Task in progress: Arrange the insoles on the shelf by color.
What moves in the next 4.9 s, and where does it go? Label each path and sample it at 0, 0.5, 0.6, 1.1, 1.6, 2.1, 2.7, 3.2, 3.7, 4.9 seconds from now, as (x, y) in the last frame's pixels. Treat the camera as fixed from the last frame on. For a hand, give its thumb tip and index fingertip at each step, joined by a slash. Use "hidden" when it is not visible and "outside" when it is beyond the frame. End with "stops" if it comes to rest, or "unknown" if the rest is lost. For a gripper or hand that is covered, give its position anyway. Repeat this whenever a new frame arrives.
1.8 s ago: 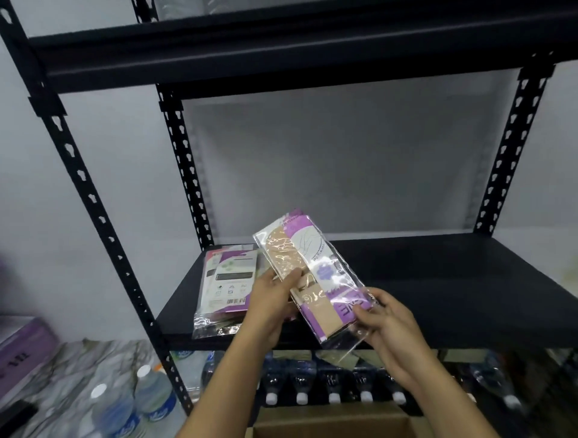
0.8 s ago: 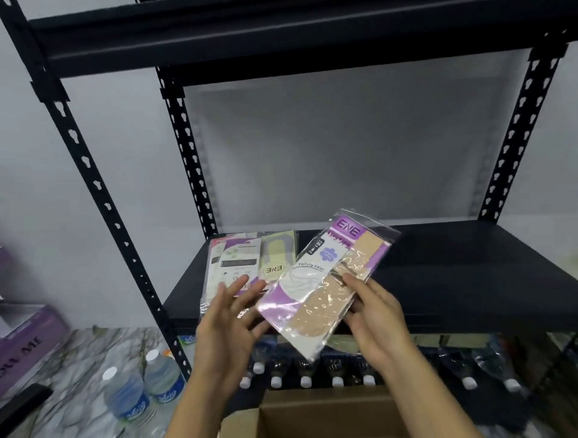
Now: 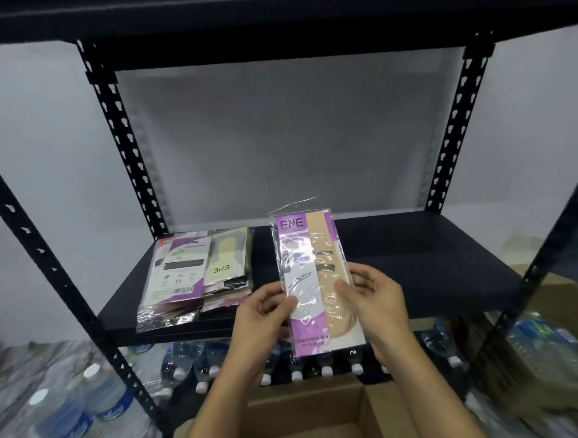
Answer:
purple pack of beige insoles: (315, 278) (407, 261) (417, 258) (418, 254) (427, 245) (427, 253) stops
yellow pack of gray insoles: (228, 256) (228, 256) (228, 256) (228, 256) (228, 256) (228, 256) (225, 257) (239, 255) (244, 238) (267, 265)
left hand: (295, 301)/(294, 289) (403, 263)/(400, 257) (415, 257)/(413, 253) (421, 257)/(407, 255) (397, 258)/(386, 249) (263, 260)/(256, 248) (174, 290)/(145, 280) (183, 277)/(165, 266) (235, 270)/(221, 251) (225, 255)/(205, 245)
right hand: (335, 283)/(341, 267) (441, 269)/(442, 262) (455, 265)/(456, 258) (454, 262)/(451, 264) (420, 256)/(421, 250) (284, 265)/(289, 257) (231, 271)/(241, 267) (256, 269)/(260, 260) (261, 270)/(267, 258) (282, 249)/(279, 246)

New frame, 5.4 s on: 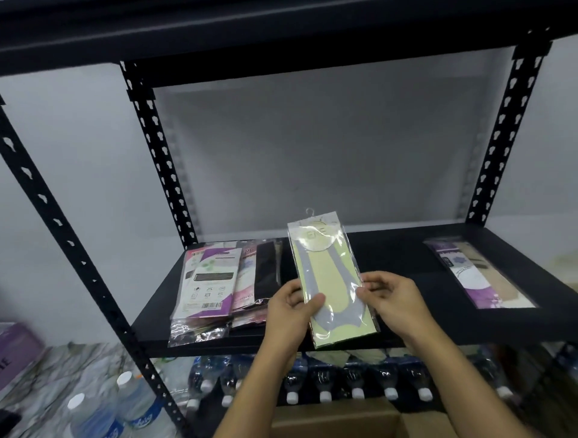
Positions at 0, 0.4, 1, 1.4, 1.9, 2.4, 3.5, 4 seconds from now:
yellow pack of gray insoles: (331, 278) (391, 280) (398, 280) (395, 280) (402, 281) stops
pink pack of black insoles: (257, 274) (257, 274) (257, 274) (257, 274) (257, 274) (252, 268) (301, 262) (334, 274)
purple pack of beige insoles: (211, 281) (211, 281) (211, 281) (211, 281) (211, 281) (200, 277) stops
left hand: (323, 297)/(314, 283) (385, 285)/(372, 274) (395, 282)/(379, 276) (385, 275)/(372, 266) (280, 268)/(269, 258) (248, 284)/(235, 279) (291, 283)/(292, 279) (334, 293)/(317, 281)
right hand: (357, 289)/(356, 277) (423, 287)/(422, 278) (430, 286)/(424, 290) (409, 279)/(411, 273) (299, 278)/(302, 276) (264, 283)/(269, 286) (324, 298)/(327, 289) (355, 291)/(364, 285)

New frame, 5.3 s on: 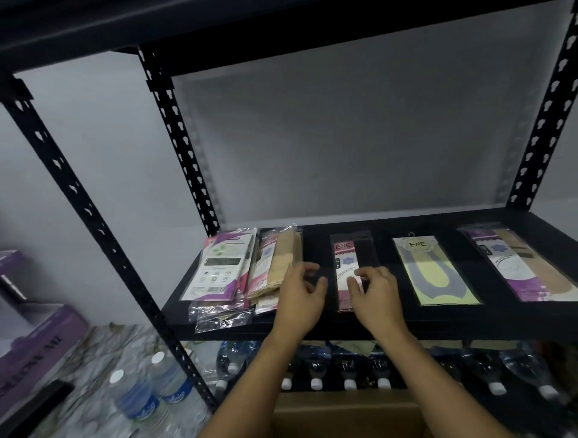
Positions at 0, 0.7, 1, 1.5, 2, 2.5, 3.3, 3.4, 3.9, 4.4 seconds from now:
pink pack of black insoles: (355, 268) (355, 274) (355, 274) (355, 274) (355, 274) (355, 274) (356, 266) (358, 267) (371, 268) (367, 270)
pink pack of beige insoles: (275, 262) (267, 261) (267, 261) (247, 263) (239, 264) (271, 264) (297, 270) (298, 269) (299, 269) (290, 250)
purple pack of beige insoles: (220, 266) (220, 266) (220, 263) (212, 263) (203, 263) stops
left hand: (324, 276)/(321, 266) (270, 302)/(257, 278) (241, 279)/(216, 258) (225, 296)/(202, 275) (212, 289)/(197, 270) (287, 297)/(279, 269) (309, 307)/(310, 283) (310, 306)/(312, 284) (317, 303)/(315, 280) (233, 281)/(230, 268)
right hand: (351, 277)/(355, 272) (273, 276)/(293, 274) (276, 275)/(285, 266) (259, 282)/(266, 272) (260, 282)/(268, 274) (304, 283)/(313, 268) (318, 290)/(328, 285) (321, 289)/(331, 286) (327, 290)/(340, 284) (270, 282)/(276, 277)

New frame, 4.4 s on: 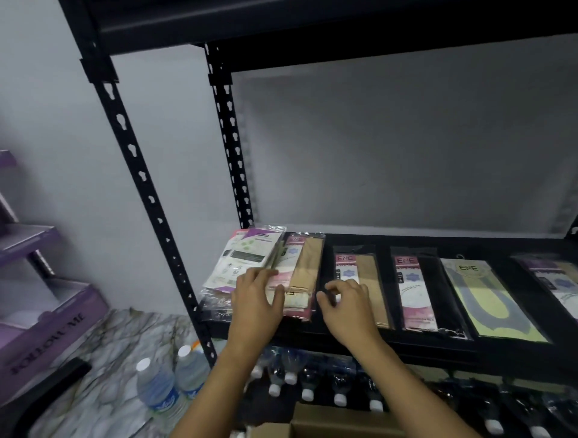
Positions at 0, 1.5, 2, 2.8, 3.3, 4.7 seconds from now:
purple pack of beige insoles: (245, 258) (316, 266) (335, 264) (377, 302) (398, 300) outside
left hand: (281, 285)/(278, 270) (266, 243)/(265, 238) (345, 303)/(336, 283) (335, 277)/(330, 244) (359, 301)/(353, 291) (523, 320)/(499, 288)
right hand: (319, 291)/(323, 286) (346, 278)/(352, 266) (356, 289)/(362, 284) (376, 280)/(374, 274) (401, 299)/(399, 282) (561, 321)/(555, 297)

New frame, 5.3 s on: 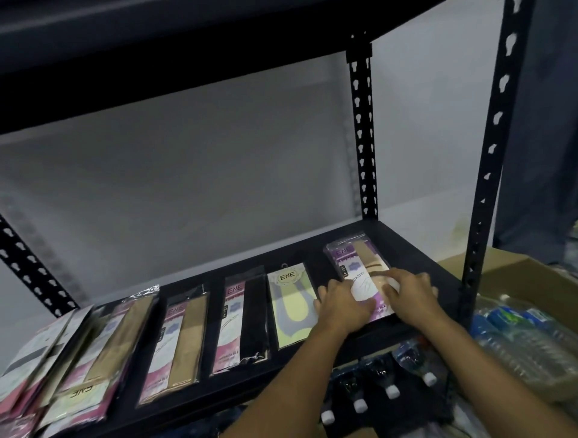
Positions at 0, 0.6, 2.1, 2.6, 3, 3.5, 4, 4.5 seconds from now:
pink pack of beige insoles: (27, 363) (27, 363) (58, 357) (104, 381) (132, 378) (165, 348) (181, 344) (164, 347)
left hand: (373, 296)/(353, 279) (309, 300)/(296, 282) outside outside (87, 412)/(73, 392) (136, 374)/(121, 351) (158, 369)/(151, 349) (84, 368)/(79, 351)
right hand: (387, 283)/(381, 271) (330, 286)/(334, 273) (48, 384)/(49, 332) (93, 377)/(89, 376) (125, 414)/(113, 394) (166, 373)/(160, 355) (185, 357)/(194, 354) (136, 355)/(149, 335)

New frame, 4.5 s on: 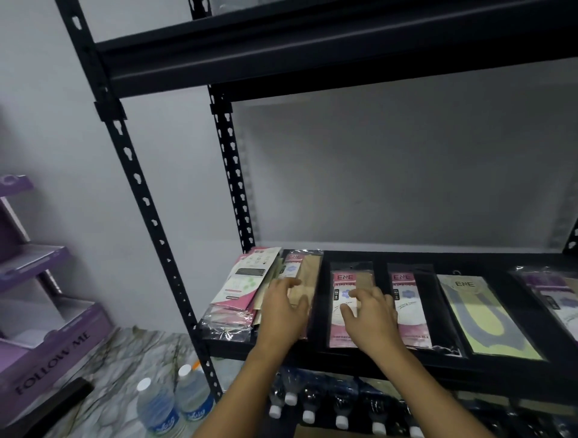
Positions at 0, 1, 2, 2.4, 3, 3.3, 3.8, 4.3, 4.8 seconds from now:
pink pack of black insoles: (247, 277) (278, 276) (343, 285) (377, 295) (434, 300) (427, 304) (421, 304) stops
left hand: (305, 295)/(300, 280) (241, 262)/(251, 262) (338, 332)/(325, 301) (369, 333)/(353, 301) (421, 312)/(404, 297) (423, 317)/(410, 306) (416, 313)/(405, 309) (316, 303)/(310, 290) (251, 318)/(243, 310)
right hand: (344, 301)/(349, 289) (308, 299)/(319, 262) (369, 320)/(359, 299) (399, 324)/(407, 298) (453, 328)/(446, 318) (448, 326)/(448, 323) (442, 326)/(440, 325) (362, 309)/(366, 299) (297, 314)/(299, 301)

